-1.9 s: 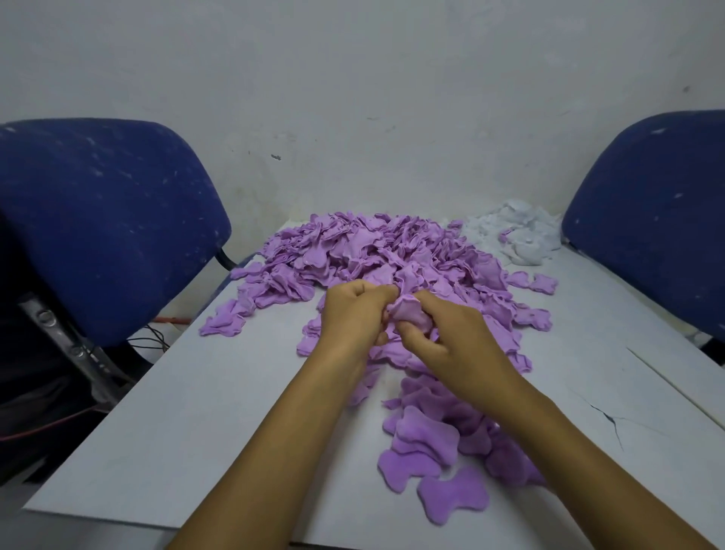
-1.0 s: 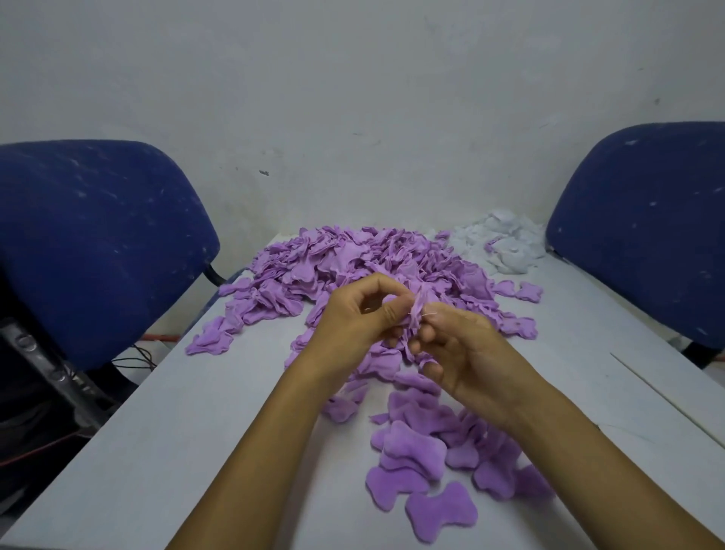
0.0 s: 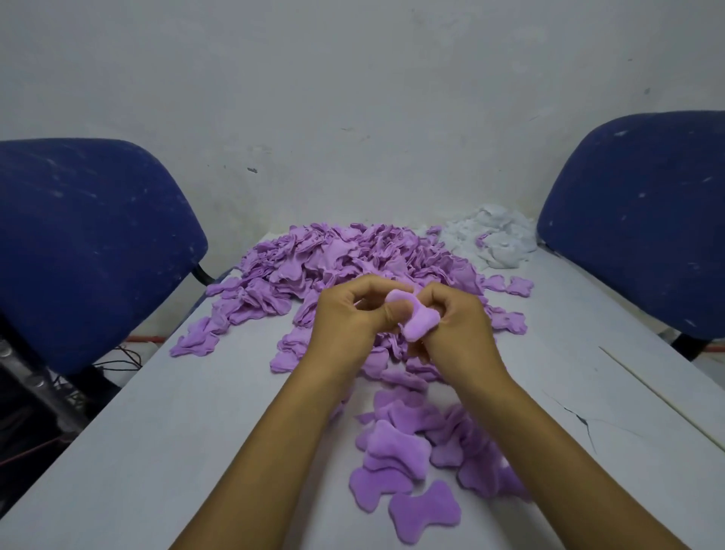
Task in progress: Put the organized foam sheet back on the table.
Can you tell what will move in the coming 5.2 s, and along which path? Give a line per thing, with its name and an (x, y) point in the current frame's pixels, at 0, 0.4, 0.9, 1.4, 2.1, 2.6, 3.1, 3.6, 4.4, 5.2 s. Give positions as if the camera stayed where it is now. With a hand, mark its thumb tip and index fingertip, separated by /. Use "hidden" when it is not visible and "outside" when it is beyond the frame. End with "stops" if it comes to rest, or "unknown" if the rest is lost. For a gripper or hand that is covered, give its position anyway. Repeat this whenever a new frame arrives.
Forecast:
purple bow-shaped foam piece: (413, 314) (400, 293) (410, 305) (415, 302) (477, 386) (424, 325) (452, 297) (439, 295) (411, 288) (410, 293)
left hand: (409, 307)/(414, 293) (396, 298)/(390, 266) (410, 321)/(413, 319) (424, 330)/(418, 326) (484, 357)/(492, 388) (417, 292)/(449, 313) (451, 297)/(461, 320) (453, 312)/(445, 308) (402, 305)/(399, 285) (391, 292)/(391, 280)
right hand: (402, 314)/(411, 325) (408, 306)/(401, 289) (411, 306)/(412, 291) (410, 302)/(408, 313) (444, 295)/(447, 303) (416, 295)/(410, 307) (454, 272)/(451, 283) (444, 279)/(438, 295) (427, 282)/(420, 286) (411, 304)/(418, 295)

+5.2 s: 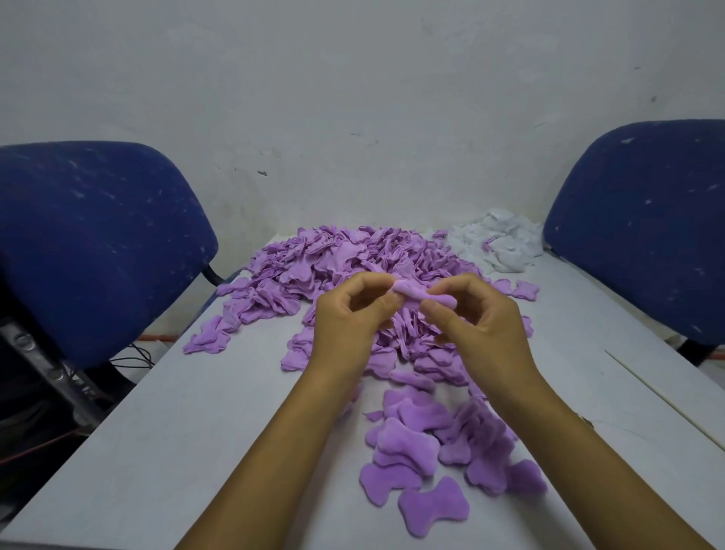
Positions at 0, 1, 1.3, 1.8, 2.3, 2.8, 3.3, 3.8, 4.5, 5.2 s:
purple bow-shaped foam piece: (421, 294) (444, 422) stops
purple bow-shaped foam piece: (382, 363) (382, 363) (378, 360) (375, 343) (400, 318) (415, 317) (410, 297) (405, 316) (391, 307) (437, 310)
left hand: (402, 292)/(403, 281) (356, 324)/(381, 320) (365, 364)/(382, 342) (377, 364)/(383, 327) (389, 308)/(388, 307) (409, 311)/(411, 313) (407, 297)/(391, 310) (400, 303)/(390, 304) (391, 301)/(387, 303) (438, 318)/(423, 328)
right hand: (422, 304)/(429, 296) (441, 314)/(435, 320) (385, 358)/(386, 342) (383, 350)/(389, 342) (410, 317)/(408, 309) (418, 313)/(405, 324) (416, 306)/(417, 307) (402, 307)/(389, 314) (402, 317)/(408, 325) (447, 304)/(445, 290)

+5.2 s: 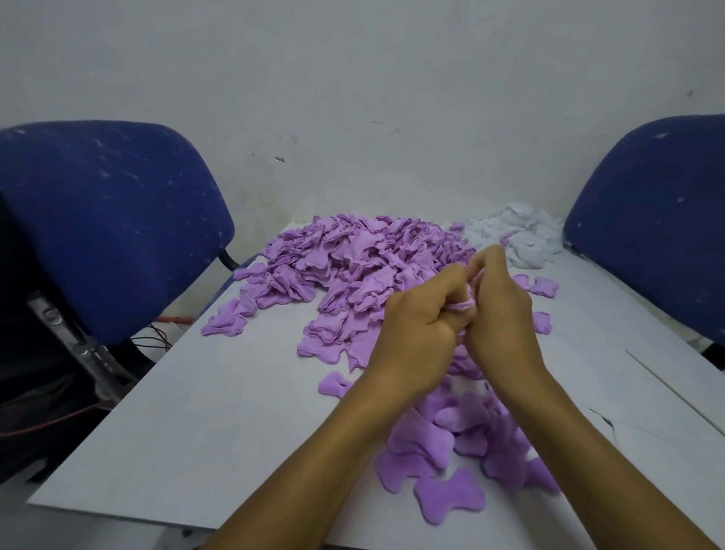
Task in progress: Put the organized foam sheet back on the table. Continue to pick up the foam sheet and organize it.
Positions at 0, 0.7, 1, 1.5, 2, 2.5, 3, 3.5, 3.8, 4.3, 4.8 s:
purple bow-shaped foam piece: (463, 301) (428, 295) (420, 303) (423, 303) (410, 299) (455, 295) (425, 298) (424, 296) (430, 298) (465, 280) (474, 290)
left hand: (462, 309)/(448, 318) (408, 276)/(402, 291) (402, 283)/(392, 269) (395, 275)/(401, 275) (413, 282)/(408, 287) (456, 294)/(456, 303) (405, 279)/(406, 279) (428, 309)/(433, 299) (431, 321)/(436, 308) (458, 304)/(469, 297) (469, 287)/(467, 317)
right hand: (469, 296)/(469, 281) (408, 312)/(424, 282) (403, 311)/(407, 285) (435, 305)/(422, 320) (417, 309)/(408, 313) (446, 296)/(467, 303) (416, 306)/(424, 297) (432, 297)/(431, 290) (431, 290)/(424, 294) (467, 264)/(456, 274) (474, 271)/(469, 282)

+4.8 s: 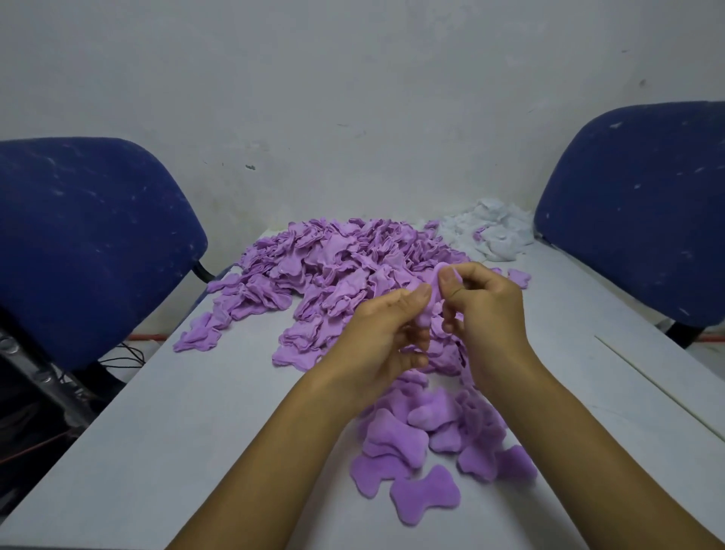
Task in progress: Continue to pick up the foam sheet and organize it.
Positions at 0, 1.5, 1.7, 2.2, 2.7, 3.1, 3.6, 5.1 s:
purple bow-shaped foam piece: (436, 288) (415, 312) (395, 413) stops
purple bow-shaped foam piece: hidden hidden hidden (369, 307) (390, 292) (379, 308) (383, 345) (394, 311)
left hand: (431, 285)/(430, 316) (397, 290)/(403, 292) (358, 292)/(368, 294) (356, 299)/(361, 296) (380, 284)/(376, 267) (380, 287)/(385, 277) (378, 324)/(386, 308) (399, 298)/(393, 303)
right hand: (438, 269)/(434, 281) (452, 262)/(427, 288) (445, 284)/(434, 303) (374, 319)/(376, 299) (400, 294)/(402, 294) (400, 316)/(385, 307) (395, 365)/(382, 360) (398, 330)/(387, 329)

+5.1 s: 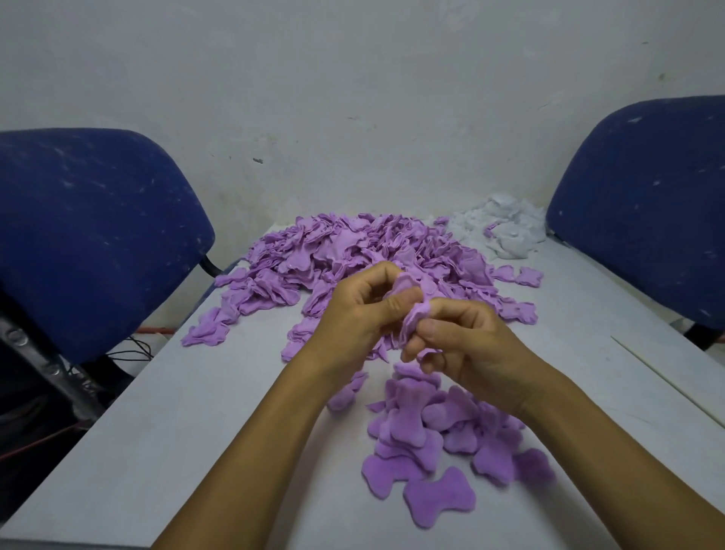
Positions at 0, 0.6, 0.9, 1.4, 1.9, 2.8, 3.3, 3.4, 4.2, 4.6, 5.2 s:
purple bow-shaped foam piece: (411, 308) (434, 303) (446, 300) (431, 320) (383, 296) (411, 322) (404, 310) (406, 304) (460, 307) (455, 327) (419, 300)
left hand: (416, 295)/(410, 301) (442, 310)/(427, 318) (456, 296)/(446, 312) (409, 303)/(407, 301) (367, 279)/(378, 294) (390, 300)/(399, 292) (406, 287)/(403, 293) (409, 285)/(403, 294) (458, 288)/(453, 288) (409, 292)/(409, 295) (397, 279)/(395, 285)
right hand: (414, 328)/(404, 327) (442, 313)/(444, 317) (442, 306)/(446, 311) (417, 314)/(425, 306) (423, 328)/(419, 277) (415, 296)/(402, 327) (409, 317)/(393, 309) (403, 318)/(403, 316) (448, 303)/(456, 315) (436, 326)/(420, 317) (421, 309)/(411, 289)

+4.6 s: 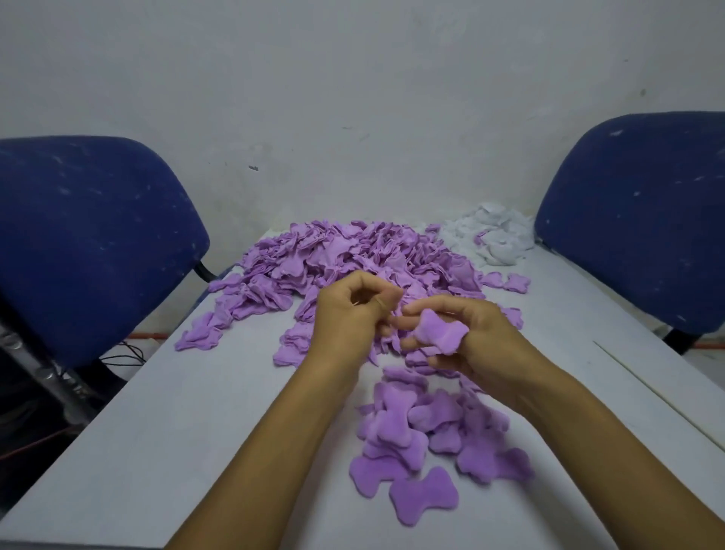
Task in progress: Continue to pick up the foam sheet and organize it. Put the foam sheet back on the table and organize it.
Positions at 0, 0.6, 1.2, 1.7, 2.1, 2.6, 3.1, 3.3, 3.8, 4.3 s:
purple bow-shaped foam piece: (439, 331) (405, 305) (407, 305) (400, 311) (408, 304) (420, 324) (415, 301) (408, 300) (423, 381) hidden
left hand: (396, 297)/(395, 300) (385, 285)/(382, 290) (400, 294)/(396, 288) (391, 302)/(386, 292) (404, 308)/(400, 290) (424, 330)/(413, 341) (414, 323)/(410, 295) (397, 303)/(398, 299) (351, 297)/(361, 304) (344, 365)/(351, 340)
right hand: (422, 330)/(406, 321) (407, 314)/(398, 295) (414, 294)/(370, 297) (404, 296)/(394, 309) (407, 314)/(408, 297) (429, 307)/(431, 296) (430, 291)/(431, 287) (425, 293)/(424, 286) (443, 303)/(432, 300) (371, 347)/(357, 346)

